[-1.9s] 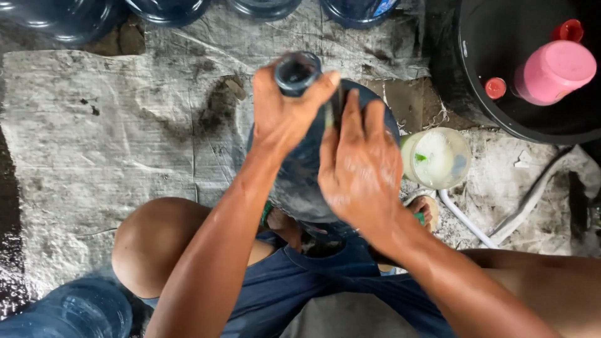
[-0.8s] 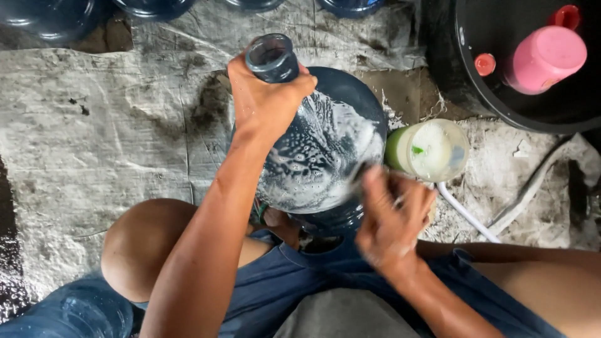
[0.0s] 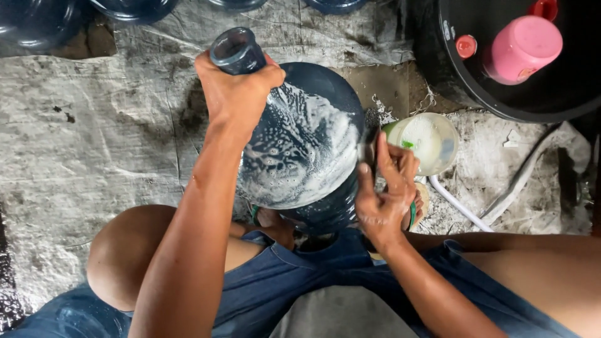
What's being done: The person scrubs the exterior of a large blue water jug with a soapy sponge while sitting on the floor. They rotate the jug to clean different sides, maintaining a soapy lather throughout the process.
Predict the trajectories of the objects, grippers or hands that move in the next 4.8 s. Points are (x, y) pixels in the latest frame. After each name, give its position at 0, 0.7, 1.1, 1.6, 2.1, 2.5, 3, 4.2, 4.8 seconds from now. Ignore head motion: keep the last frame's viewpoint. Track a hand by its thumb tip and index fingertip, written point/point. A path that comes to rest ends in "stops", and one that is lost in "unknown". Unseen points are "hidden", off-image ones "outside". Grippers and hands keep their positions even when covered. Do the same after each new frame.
large blue water jug: (296, 146) (302, 154) (301, 153) (302, 157) (306, 157) stops
small dark scrubbing sponge: (369, 155) (373, 166) (375, 174) (353, 181) (362, 159) (362, 138) (351, 158) (376, 152) (385, 157)
left hand: (282, 71)/(248, 54) (292, 87)/(279, 71) (291, 85)/(279, 65) (296, 86)/(283, 70) (305, 90)/(290, 77) (312, 94)/(298, 76) (312, 98)/(300, 84) (310, 94)/(288, 66) (308, 94)/(297, 80)
right hand: (365, 161)/(385, 136) (373, 175)/(386, 148) (369, 179)/(384, 159) (362, 200)/(358, 178) (373, 172)/(375, 154) (384, 162)/(372, 116) (367, 176)/(346, 148) (382, 169)/(389, 138) (384, 170)/(399, 140)

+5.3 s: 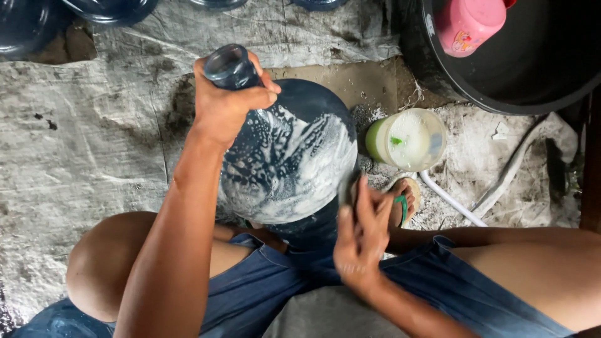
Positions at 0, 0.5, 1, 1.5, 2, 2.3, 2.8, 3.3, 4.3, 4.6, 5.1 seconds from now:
large blue water jug: (286, 158) (291, 163) (290, 161) (292, 164) (291, 163) (292, 161) (293, 161) (295, 165) (287, 171) (292, 172) (288, 164)
small dark scrubbing sponge: (351, 191) (370, 159) (349, 139) (370, 146) (337, 127) (362, 130) (366, 124) (347, 156) (349, 145) (328, 113) (325, 183)
left hand: (275, 90)/(263, 75) (283, 93)/(272, 80) (282, 91)/(271, 76) (285, 95)/(273, 83) (286, 93)/(274, 83) (289, 95)/(275, 83) (281, 92)/(271, 73) (288, 98)/(277, 87) (292, 104)/(283, 95) (307, 101)/(288, 95) (285, 87)/(270, 78)
right hand: (347, 209)/(367, 177) (371, 172)/(381, 141) (356, 161)/(360, 127) (370, 161)/(381, 130) (349, 139)/(334, 110) (365, 155)/(369, 117) (369, 133)/(373, 107) (348, 170)/(330, 148) (367, 175)/(345, 133) (334, 136)/(330, 97) (331, 202)/(315, 167)

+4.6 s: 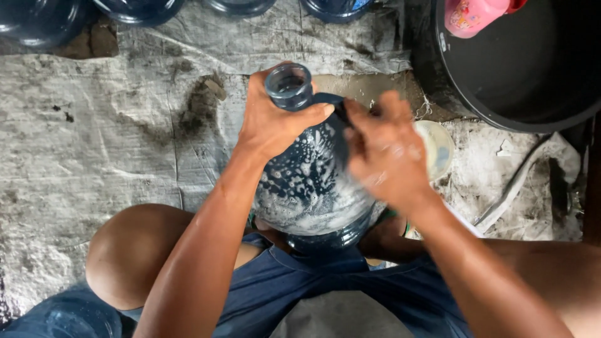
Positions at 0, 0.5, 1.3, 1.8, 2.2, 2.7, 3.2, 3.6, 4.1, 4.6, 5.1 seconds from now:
large blue water jug: (313, 171) (307, 164) (314, 161) (309, 171) (311, 168) (308, 159) (310, 157) (309, 156) (305, 156) stops
small dark scrubbing sponge: (349, 116) (345, 182) (424, 148) (421, 148) (352, 188) (355, 158) (358, 152) (386, 171) (362, 204) (368, 188) (328, 217)
left hand: (331, 104)/(313, 97) (309, 90)/(295, 81) (318, 97)/(307, 78) (306, 103)/(295, 82) (306, 97)/(295, 79) (307, 77)/(293, 66) (306, 75)/(294, 63) (303, 74)/(291, 65) (297, 74)/(279, 65) (292, 79)/(277, 72) (293, 69)/(272, 48)
right hand: (353, 139)/(351, 102) (349, 202)/(337, 166) (419, 145)/(428, 143) (430, 151)/(426, 136) (360, 207)/(357, 192) (379, 194)/(356, 160) (384, 180)/(370, 143) (379, 189)/(393, 168) (367, 221)/(362, 202) (363, 202)/(371, 185) (336, 236)/(331, 219)

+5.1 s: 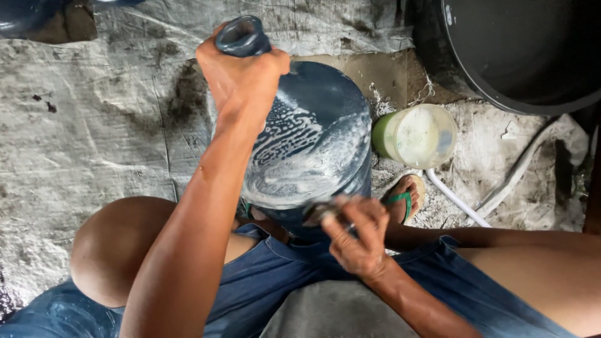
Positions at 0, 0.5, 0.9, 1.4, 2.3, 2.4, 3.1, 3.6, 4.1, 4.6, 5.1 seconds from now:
large blue water jug: (299, 144) (296, 146) (299, 149) (298, 148) (298, 153) (298, 155) (300, 159) (300, 163) (297, 164) (299, 164) (302, 155)
small dark scrubbing sponge: (324, 213) (369, 184) (384, 148) (339, 195) (335, 190) (325, 182) (337, 149) (331, 120) (325, 122) (349, 123) (367, 164)
left hand: (284, 52)/(261, 28) (282, 54)/(263, 38) (289, 57)/(268, 42) (283, 62)/(264, 44) (290, 79)/(276, 55) (291, 70)/(274, 54) (297, 75)/(285, 64) (310, 69)/(290, 66) (311, 49)/(282, 72) (309, 61)/(278, 22) (294, 82)/(282, 55)
right hand: (332, 233)/(328, 215) (369, 210)/(372, 183) (384, 164)/(393, 153) (360, 201)/(347, 196) (354, 206)/(336, 189) (357, 212)/(335, 189) (374, 191)/(344, 144) (351, 172)/(337, 114) (346, 171)/(328, 116) (350, 194)/(352, 111) (373, 186)/(378, 164)

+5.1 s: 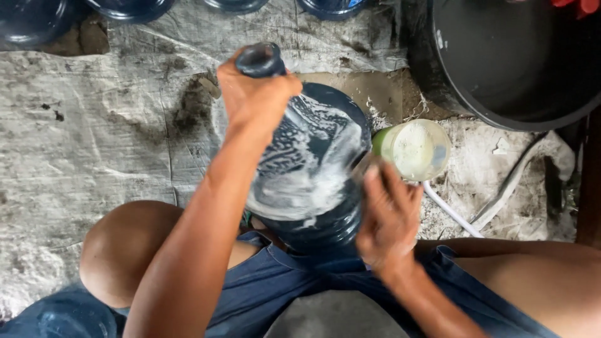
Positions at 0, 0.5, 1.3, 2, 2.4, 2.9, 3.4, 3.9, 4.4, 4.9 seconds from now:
small dark scrubbing sponge: (364, 169) (366, 190) (366, 160) (371, 136) (357, 142) (373, 177) (381, 170) (378, 169) (380, 168) (317, 169)
left hand: (296, 93)/(285, 68) (299, 89)/(286, 75) (311, 89)/(296, 73) (318, 95)/(308, 73) (316, 93)/(301, 76) (311, 84)/(299, 67) (308, 86)/(293, 69) (308, 86)/(296, 71) (312, 80)/(298, 64) (316, 94)/(307, 80)
right hand: (371, 191)/(375, 167) (362, 218)/(372, 188) (381, 192)/(372, 161) (391, 167)/(386, 126) (387, 188)/(366, 142) (370, 196)/(382, 179) (374, 182)/(394, 160) (372, 188)/(385, 169) (375, 189)/(390, 163) (362, 209)/(322, 170)

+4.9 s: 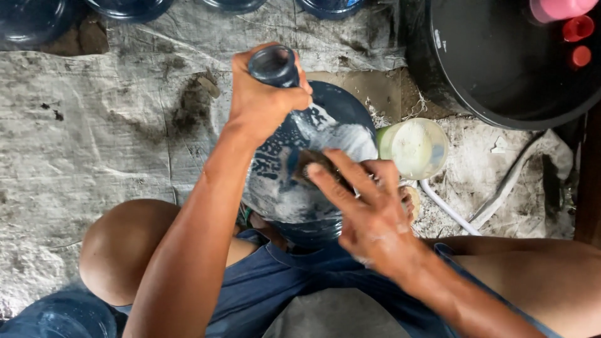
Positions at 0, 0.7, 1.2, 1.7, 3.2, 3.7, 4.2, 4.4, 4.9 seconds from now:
large blue water jug: (308, 160) (308, 162) (308, 164) (300, 160) (309, 168) (305, 171) (295, 169) (300, 176) (298, 176)
small dark scrubbing sponge: (315, 168) (293, 184) (329, 153) (330, 203) (408, 148) (379, 147) (329, 147) (353, 132) (310, 132)
left hand: (313, 93)/(304, 80) (317, 96)/(301, 85) (315, 102)/(305, 91) (295, 90)/(283, 73) (326, 82)/(301, 78) (327, 79)/(307, 73) (317, 77)/(298, 90) (326, 80)/(309, 87) (324, 76)/(316, 54)
right hand: (359, 208)/(319, 169) (327, 234)/(293, 187) (364, 189)/(337, 154) (350, 230)/(333, 209) (409, 153)/(410, 146) (395, 164)/(389, 139) (359, 179)/(333, 142) (358, 165)/(345, 123) (315, 159)/(315, 120)

